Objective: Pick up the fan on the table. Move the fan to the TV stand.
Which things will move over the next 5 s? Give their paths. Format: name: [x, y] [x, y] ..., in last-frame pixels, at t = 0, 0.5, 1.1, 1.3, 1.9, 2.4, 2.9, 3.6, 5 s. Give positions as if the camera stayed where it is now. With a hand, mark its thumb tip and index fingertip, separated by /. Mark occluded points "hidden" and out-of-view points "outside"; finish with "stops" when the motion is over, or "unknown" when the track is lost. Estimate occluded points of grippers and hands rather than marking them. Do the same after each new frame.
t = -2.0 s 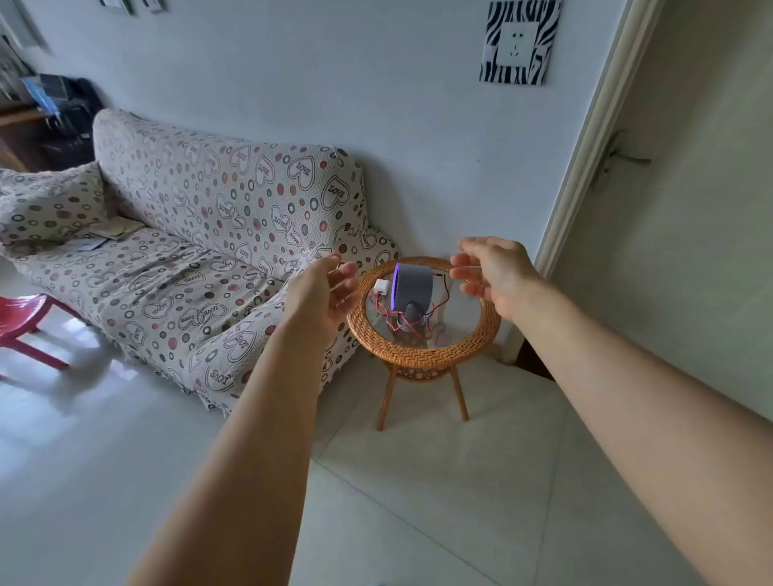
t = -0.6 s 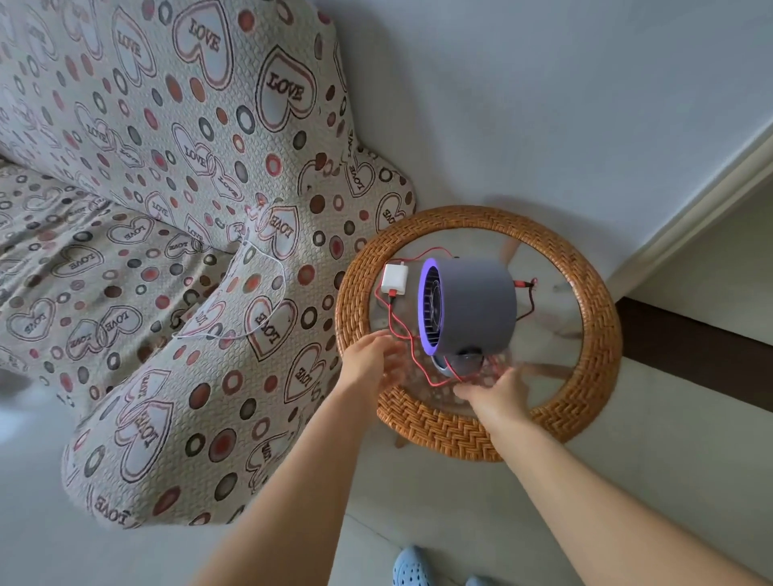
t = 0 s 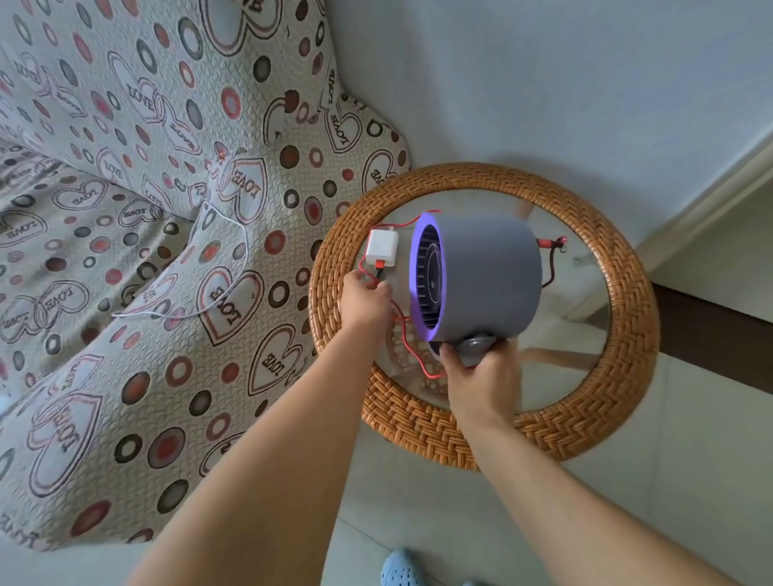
gray and purple desk fan: [475, 282] [487, 282] [501, 271] [512, 265] [523, 246] [526, 243] [546, 175] outside hidden
red power cord with white plug adapter: [396, 306] [415, 327] [411, 294] [420, 291] [465, 312] [480, 318] [506, 288] [556, 186] hidden
left hand: [384, 282]/[362, 272] [405, 311]/[410, 308] [445, 311]/[446, 308] [458, 307]/[462, 309] [470, 303]/[470, 303] [480, 307]/[474, 299] [487, 265]/[477, 253] [514, 116]/[506, 115] unknown
right hand: [443, 345]/[484, 335] [478, 349]/[502, 335] [511, 323]/[526, 310] [525, 314]/[535, 302] [549, 309]/[558, 306] [541, 321]/[559, 292] [564, 279]/[577, 242] [666, 117]/[679, 42] unknown

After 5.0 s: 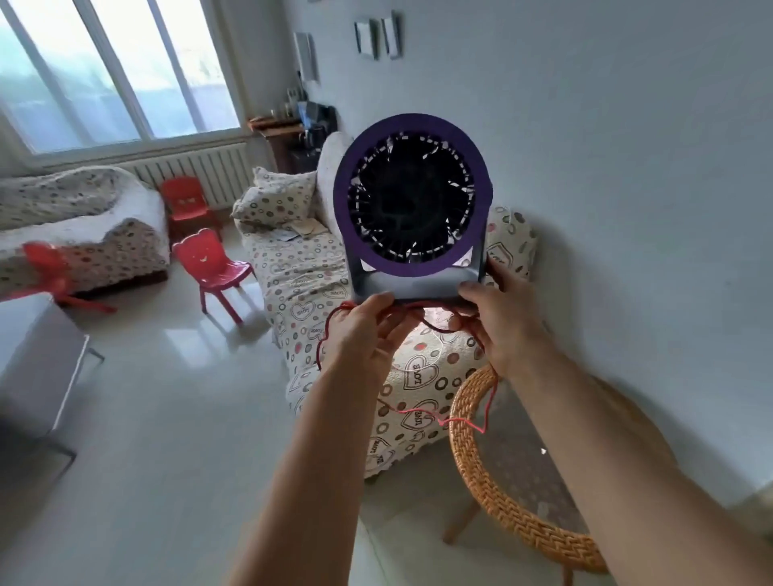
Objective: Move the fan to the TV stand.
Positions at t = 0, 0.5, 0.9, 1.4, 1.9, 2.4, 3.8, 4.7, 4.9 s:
gray and purple desk fan: [413, 203] [127, 244] outside hidden hidden hidden hidden hidden hidden
red power cord with white plug adapter: [432, 324] [203, 384] outside outside hidden hidden hidden hidden hidden
left hand: [398, 299]/[397, 299] [150, 365]/[154, 359] outside unknown
right hand: [459, 291]/[456, 262] [227, 330]/[219, 293] outside outside unknown

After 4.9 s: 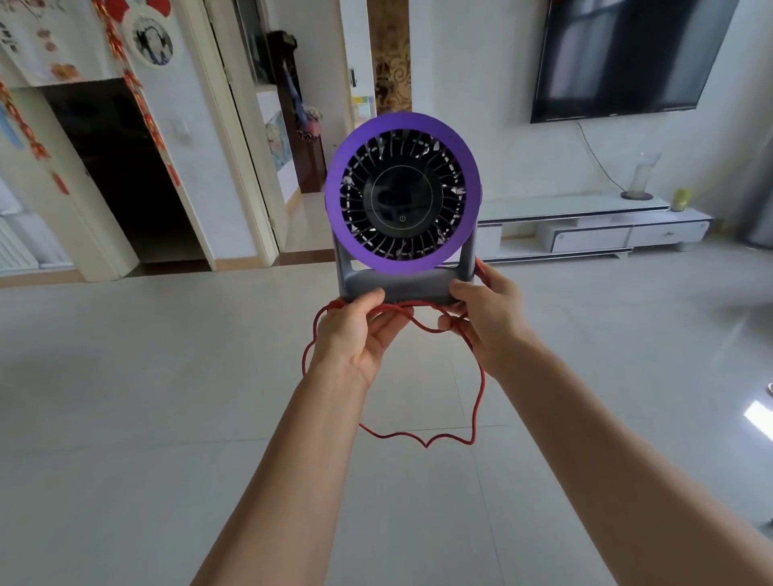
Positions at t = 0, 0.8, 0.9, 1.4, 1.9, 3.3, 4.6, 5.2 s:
gray and purple desk fan: [403, 203] [428, 142] [422, 136] [413, 121] [430, 116] [438, 113] [451, 132] [451, 158]
red power cord with white plug adapter: [420, 325] [437, 209] [431, 200] [419, 172] [435, 156] [440, 140] [451, 152] [452, 177]
left hand: [386, 293]/[382, 289] [421, 190]/[418, 192] [416, 183]/[413, 184] [405, 157]/[405, 158] [425, 145]/[423, 148] [434, 133]/[434, 132] [447, 147]/[446, 148] [447, 173]/[447, 173]
right hand: [450, 294]/[460, 260] [452, 189]/[452, 177] [446, 181]/[446, 169] [431, 158]/[432, 149] [445, 144]/[445, 137] [447, 134]/[450, 129] [458, 149]/[460, 146] [458, 174]/[459, 172]

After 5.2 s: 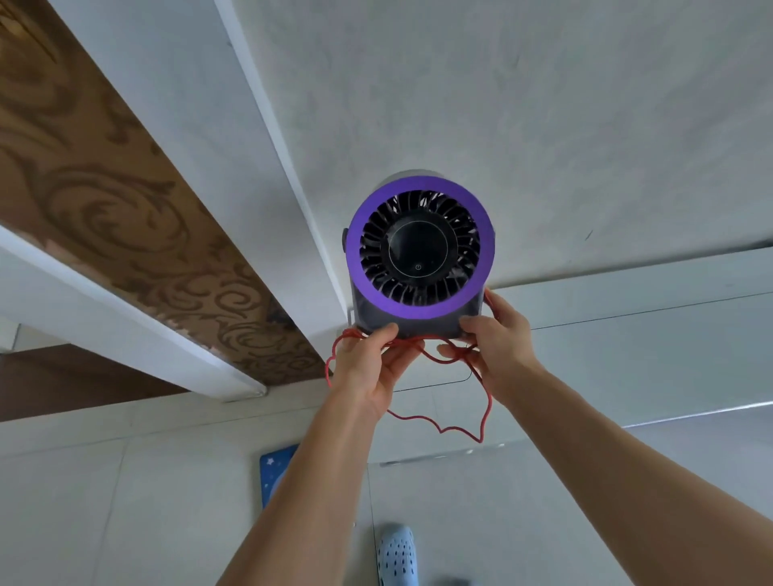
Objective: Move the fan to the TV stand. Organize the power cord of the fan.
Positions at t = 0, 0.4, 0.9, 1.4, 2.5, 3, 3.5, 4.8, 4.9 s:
gray and purple desk fan: [419, 251] [438, 288] [455, 314] [462, 327] [469, 345] [473, 350] [473, 350] [463, 353] [461, 351]
red power cord with white plug adapter: [429, 355] [448, 370] [463, 382] [467, 386] [462, 397] [436, 405] [446, 414] stops
left hand: [401, 330]/[398, 321] [426, 351]/[418, 341] [447, 370]/[433, 354] [452, 376]/[434, 359] [457, 391]/[456, 404] [458, 397]/[465, 400] [468, 406]/[469, 414] [469, 393]/[439, 325] [472, 392]/[438, 325]
right hand: [463, 331]/[465, 289] [474, 350]/[475, 308] [486, 364]/[485, 329] [485, 364]/[486, 337] [500, 373]/[489, 359] [502, 376]/[498, 360] [516, 378]/[521, 365] [464, 420]/[475, 389] [461, 431]/[471, 391]

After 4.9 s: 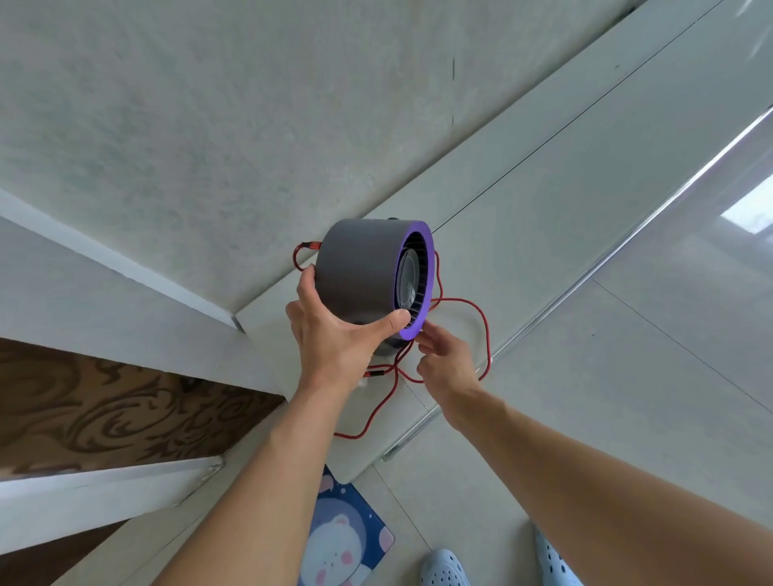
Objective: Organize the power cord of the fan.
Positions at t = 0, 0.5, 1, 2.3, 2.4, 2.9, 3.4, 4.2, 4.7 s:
red power cord with white plug adapter: [400, 369] [400, 369] [400, 369] [400, 369] [400, 369] [386, 370] [395, 364] [476, 345] [487, 307]
left hand: [409, 319]/[322, 260] [414, 312]/[322, 264] [405, 305]/[323, 265] [393, 306]/[313, 269] [375, 315]/[296, 282] [350, 389]/[344, 360] [400, 378]/[387, 392] [507, 401]/[485, 370] [493, 333]/[511, 339]
right hand: [431, 375]/[420, 322] [417, 386]/[396, 337] [417, 382]/[397, 337] [420, 377]/[395, 337] [426, 372]/[399, 335] [430, 370]/[405, 356] [407, 350]/[415, 387] [489, 360]/[485, 373] [518, 318]/[513, 324]

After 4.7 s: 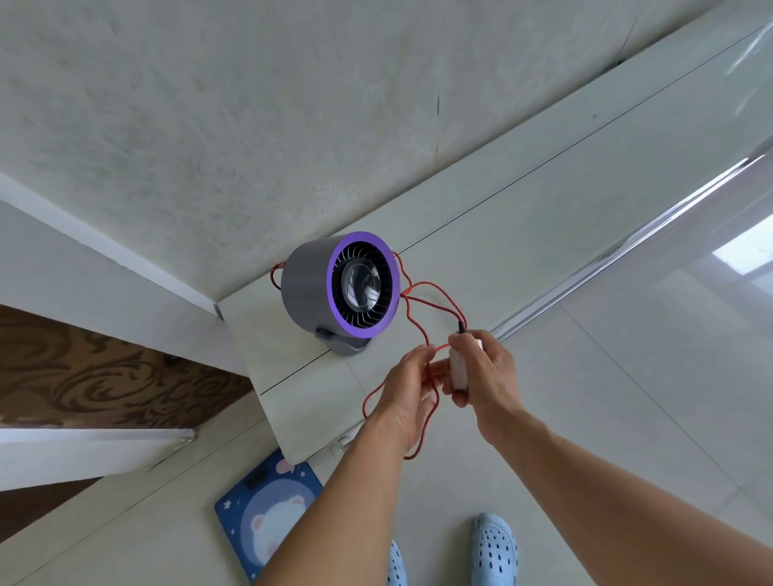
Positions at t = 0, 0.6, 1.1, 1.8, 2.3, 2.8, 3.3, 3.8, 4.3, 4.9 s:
red power cord with white plug adapter: [430, 326] [471, 254] [430, 213] [394, 178] [411, 187] [317, 53] [438, 61] outside outside outside
left hand: [431, 349]/[449, 355] [423, 295]/[439, 278] [372, 223]/[393, 189] [384, 157]/[398, 123] [419, 121]/[430, 115] [255, 0]/outside outside outside outside/[181, 20] outside
right hand: [449, 339]/[446, 344] [543, 261]/[545, 273] [544, 215]/[508, 233] [408, 166]/[384, 181] [414, 161]/[378, 171] [457, 54]/[431, 91] outside outside outside outside

